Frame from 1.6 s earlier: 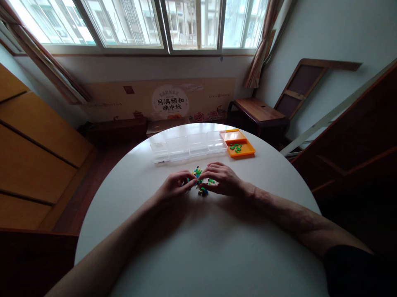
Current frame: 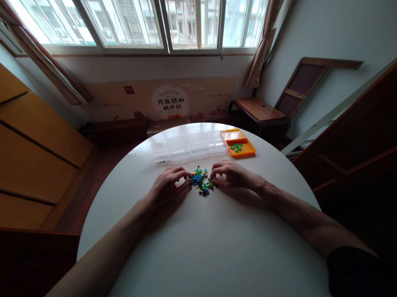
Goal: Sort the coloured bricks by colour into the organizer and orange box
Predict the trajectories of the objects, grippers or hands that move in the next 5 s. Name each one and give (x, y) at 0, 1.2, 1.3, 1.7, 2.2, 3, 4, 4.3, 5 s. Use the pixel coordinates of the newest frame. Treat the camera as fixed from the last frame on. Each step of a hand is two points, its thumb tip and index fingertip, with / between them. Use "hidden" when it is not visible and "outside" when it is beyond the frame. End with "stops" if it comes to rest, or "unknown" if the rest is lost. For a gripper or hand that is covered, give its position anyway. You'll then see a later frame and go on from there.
small green brick: hidden (202, 182) (202, 183) (204, 180) (237, 148) hidden hidden hidden hidden
small green brick: hidden hidden hidden (213, 180) (213, 180) (214, 179) (232, 150) (237, 149) hidden
left hand: (190, 180)/(191, 179) (201, 184)/(200, 182) (201, 184)/(199, 183) (200, 184)/(200, 181) (194, 182)/(195, 180) stops
right hand: (213, 182)/(212, 182) (204, 184)/(204, 184) (203, 185)/(204, 183) (204, 182)/(205, 180) (237, 147)/(237, 148) (214, 183)/(214, 181) (230, 150)/(232, 151) (236, 146)/(237, 146) (215, 179)/(215, 180)

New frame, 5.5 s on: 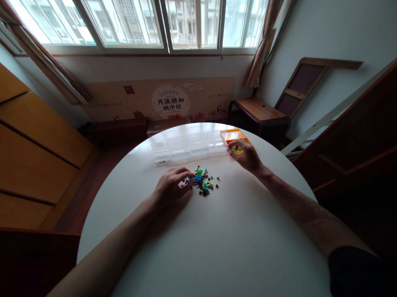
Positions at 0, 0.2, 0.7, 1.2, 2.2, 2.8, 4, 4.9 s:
small green brick: (228, 151) (238, 148) hidden hidden hidden hidden hidden hidden
small green brick: hidden hidden hidden (205, 185) (203, 178) (205, 175) hidden hidden
left hand: (194, 181)/(195, 179) (194, 181)/(195, 180) (197, 183)/(198, 181) (202, 190)/(205, 188) (201, 180)/(201, 179) (203, 186)/(202, 177) (198, 190)/(200, 175) (199, 188)/(200, 175)
right hand: (229, 149)/(229, 149) (237, 146)/(237, 143) (215, 178)/(213, 176) (215, 173)/(215, 174) (205, 178)/(207, 177) (206, 177)/(207, 178) (219, 172)/(219, 173) (215, 184)/(214, 184)

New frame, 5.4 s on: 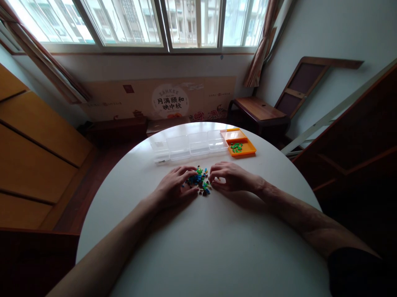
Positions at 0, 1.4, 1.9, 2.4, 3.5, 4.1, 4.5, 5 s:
small green brick: (211, 182) hidden hidden hidden (212, 169) (230, 150) hidden hidden
small green brick: hidden hidden hidden hidden hidden hidden (207, 178) (210, 170)
right hand: (213, 184)/(212, 185) (220, 191)/(217, 180) (211, 179)/(211, 179) (208, 179)/(209, 179) (213, 170)/(214, 172) (230, 151)/(230, 150) (209, 182)/(206, 181) (212, 171)/(211, 173)

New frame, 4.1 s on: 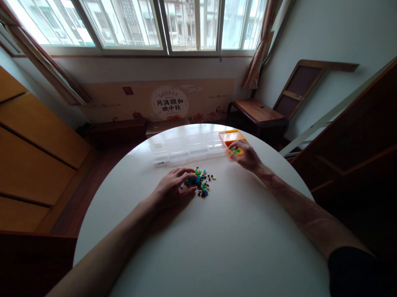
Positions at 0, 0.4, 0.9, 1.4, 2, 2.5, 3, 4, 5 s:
small green brick: hidden (207, 178) (211, 170) (238, 146) hidden hidden hidden hidden hidden
left hand: (195, 188)/(197, 178) (196, 186)/(198, 178) (199, 185)/(202, 179) (202, 182)/(200, 183) (198, 184)/(199, 182) (200, 183)/(200, 183) (201, 183)/(203, 182) (204, 179)/(204, 179) (187, 172)/(188, 173)
right hand: (230, 152)/(230, 150) (209, 182)/(207, 181) (212, 171)/(211, 173) (237, 146)/(239, 145) (231, 149)/(231, 149) (221, 158)/(220, 157) (214, 167)/(211, 167) (207, 181)/(205, 180) (226, 154)/(225, 154)

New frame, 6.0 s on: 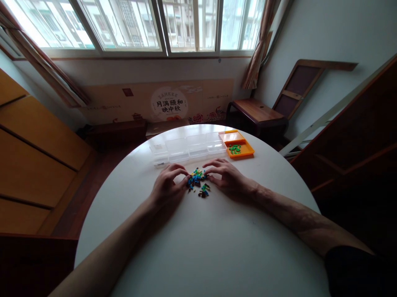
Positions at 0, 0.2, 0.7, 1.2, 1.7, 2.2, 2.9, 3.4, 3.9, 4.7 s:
small green brick: hidden hidden (204, 177) (218, 155) hidden hidden hidden hidden hidden hidden
small green brick: hidden hidden hidden hidden hidden (204, 185) (215, 159) (232, 152) hidden hidden
left hand: (188, 177)/(189, 177) (188, 177)/(189, 177) (188, 177)/(189, 177) (188, 177)/(189, 178) (191, 180)/(191, 180) (194, 185)/(195, 184) (195, 186)/(204, 184) (199, 191)/(205, 190) (198, 193)/(201, 194) (195, 190)/(198, 191)
right hand: (208, 177)/(204, 177) (210, 176)/(205, 178) (207, 179)/(205, 179) (219, 156)/(218, 157) (221, 159)/(220, 161) (208, 187)/(208, 188) (216, 160)/(216, 161) (231, 151)/(232, 149) (230, 149)/(229, 151) (221, 164)/(220, 165)

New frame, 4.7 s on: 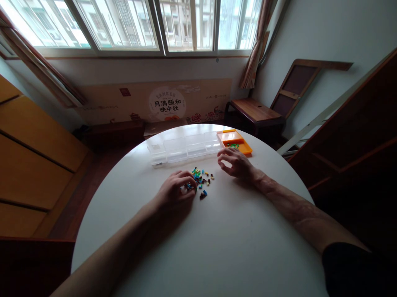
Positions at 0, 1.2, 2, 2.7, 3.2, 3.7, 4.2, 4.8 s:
small green brick: hidden (198, 182) (204, 185) (204, 185) (231, 152) (233, 150) hidden hidden
left hand: (193, 189)/(197, 190) (199, 182)/(196, 181) (203, 187)/(199, 186) (205, 187)/(200, 186) (187, 177)/(186, 178) (187, 179)/(187, 179) (188, 181)/(189, 180) (186, 182)/(190, 180)
right hand: (220, 163)/(219, 164) (208, 186)/(206, 179) (207, 189)/(205, 185) (208, 189)/(205, 187) (228, 148)/(229, 151) (232, 149)/(231, 150) (214, 170)/(211, 169) (207, 180)/(200, 178)

